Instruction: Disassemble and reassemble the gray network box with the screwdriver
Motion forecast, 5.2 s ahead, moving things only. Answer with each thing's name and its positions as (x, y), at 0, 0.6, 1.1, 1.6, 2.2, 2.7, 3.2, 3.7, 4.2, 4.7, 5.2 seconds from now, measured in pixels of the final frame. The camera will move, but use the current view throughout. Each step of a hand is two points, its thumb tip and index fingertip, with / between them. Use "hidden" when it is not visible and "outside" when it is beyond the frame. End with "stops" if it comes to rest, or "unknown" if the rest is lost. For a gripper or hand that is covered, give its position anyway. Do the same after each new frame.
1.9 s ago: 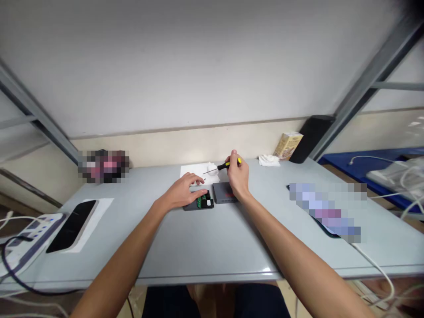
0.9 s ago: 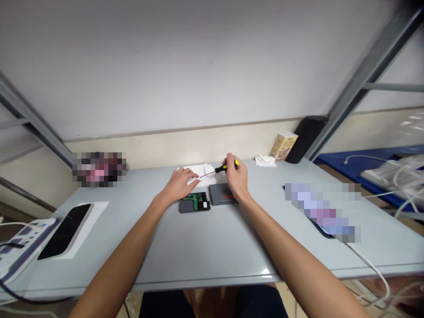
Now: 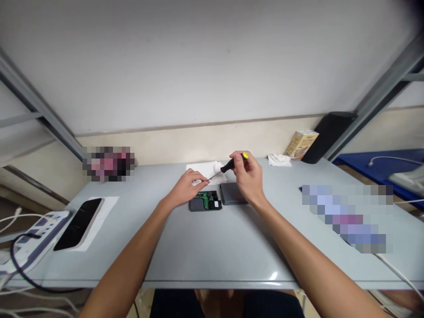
black and yellow screwdriver: (229, 165) (225, 177) (224, 178) (218, 180) (219, 179) (223, 177) stops
left hand: (208, 181)/(210, 183) (215, 210)/(218, 194) (216, 210)/(218, 194) (216, 209)/(217, 195) (214, 208)/(217, 193) (214, 209)/(217, 191) (213, 208)/(214, 196) (214, 208)/(213, 201) (214, 209)/(211, 202) (215, 208)/(212, 202) (194, 193)/(193, 192)
right hand: (235, 154)/(230, 159) (226, 166)/(224, 173) (224, 167)/(223, 174) (215, 169)/(215, 177) (220, 166)/(213, 173) (222, 163)/(218, 169) (218, 164)/(216, 172) (219, 164)/(222, 171) (222, 163)/(222, 173) (223, 161)/(213, 173) (224, 162)/(217, 172)

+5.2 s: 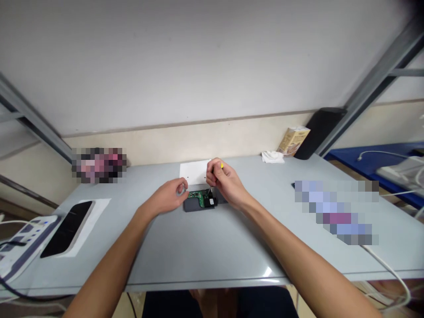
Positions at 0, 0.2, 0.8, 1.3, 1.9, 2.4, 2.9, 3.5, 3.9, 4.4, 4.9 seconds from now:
left hand: (188, 193)/(187, 192) (187, 195)/(187, 196) (205, 202)/(207, 192) (209, 207)/(207, 197) (210, 207)/(206, 200) stops
right hand: (215, 162)/(210, 171) (217, 158)/(208, 169) (214, 159)/(210, 169) (211, 164)/(207, 172) (215, 161)/(217, 165) (220, 155)/(214, 163) (227, 153)/(217, 158) (214, 163)/(212, 165) (217, 158)/(213, 165) (213, 164)/(213, 168) (211, 169)/(216, 168)

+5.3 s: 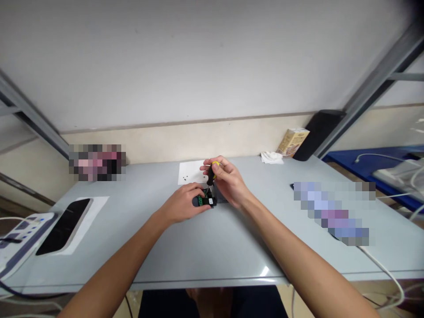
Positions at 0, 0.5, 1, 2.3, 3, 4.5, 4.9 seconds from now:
black and yellow screwdriver: (211, 178) (212, 178) (217, 177) (217, 177) (212, 177) (224, 166) (218, 169)
left hand: (209, 207)/(204, 202) (209, 207)/(205, 202) (209, 207)/(205, 201) (208, 207)/(204, 198) (208, 208)/(205, 199) (201, 192)/(201, 194) (192, 186)/(193, 182)
right hand: (212, 164)/(212, 165) (210, 166)/(214, 166) (216, 161)/(222, 169) (217, 159)/(215, 165) (211, 164)/(214, 167) (230, 153)/(226, 163) (225, 153)/(221, 164)

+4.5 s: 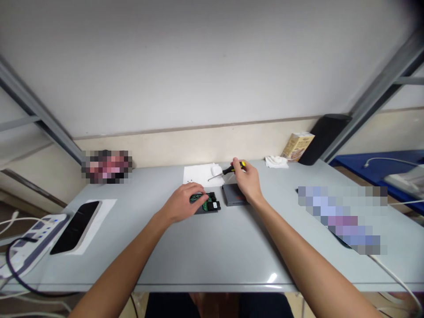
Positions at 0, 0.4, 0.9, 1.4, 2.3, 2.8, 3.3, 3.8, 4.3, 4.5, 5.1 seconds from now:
black and yellow screwdriver: (228, 170) (222, 173) (219, 174) (214, 182) (210, 184) (193, 180) (198, 177) (196, 177) (198, 176) (200, 179) (202, 182)
left hand: (206, 196)/(206, 198) (196, 190)/(197, 186) (197, 188)/(197, 192) (191, 182)/(192, 191) (195, 187)/(195, 199) stops
right hand: (234, 158)/(230, 167) (229, 158)/(225, 168) (226, 160)/(222, 170) (216, 169)/(216, 175) (209, 173)/(210, 180) (185, 171)/(190, 178) (206, 156)/(193, 167) (199, 160)/(189, 167) (202, 158)/(196, 166) (195, 166)/(203, 169) (198, 164)/(205, 170)

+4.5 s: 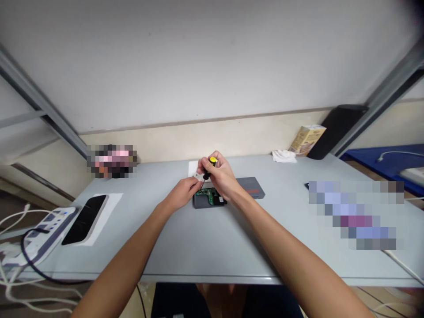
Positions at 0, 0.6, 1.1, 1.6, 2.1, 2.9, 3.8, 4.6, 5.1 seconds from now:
right hand: (203, 159)/(210, 162) (205, 156)/(212, 163) (206, 157)/(211, 163) (207, 157)/(209, 165) (206, 156)/(205, 166) (209, 152)/(197, 160) (203, 156)/(197, 162) (216, 149)/(201, 155) (207, 153)/(203, 152)

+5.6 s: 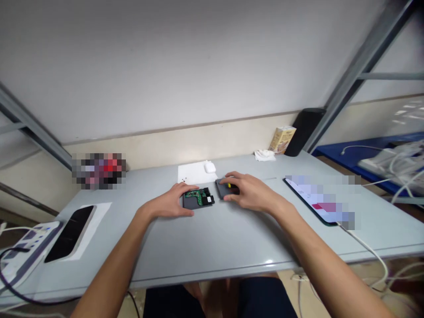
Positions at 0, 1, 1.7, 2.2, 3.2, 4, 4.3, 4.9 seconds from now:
black and yellow screwdriver: (234, 186) (219, 194) (214, 187) (218, 171) (206, 174) (205, 174) (206, 174) (208, 171)
gray network box base with green circuit board: (198, 199) (193, 199) (200, 201) (207, 203) (201, 190) stops
gray network box cover: (227, 189) (206, 197) (202, 196) (208, 196) (200, 183) stops
left hand: (194, 214)/(200, 189) (194, 213)/(199, 184) (194, 213)/(199, 185) (203, 211)/(202, 193) (178, 177)/(181, 179) (183, 181)/(185, 181) (182, 180)/(185, 182) (183, 177)/(185, 173)
right hand: (225, 197)/(220, 186) (206, 207)/(201, 198) (201, 189)/(200, 191) (215, 170)/(212, 171) (213, 168)/(209, 172) (218, 164)/(211, 170) (219, 165)/(211, 170) (219, 163)/(213, 167)

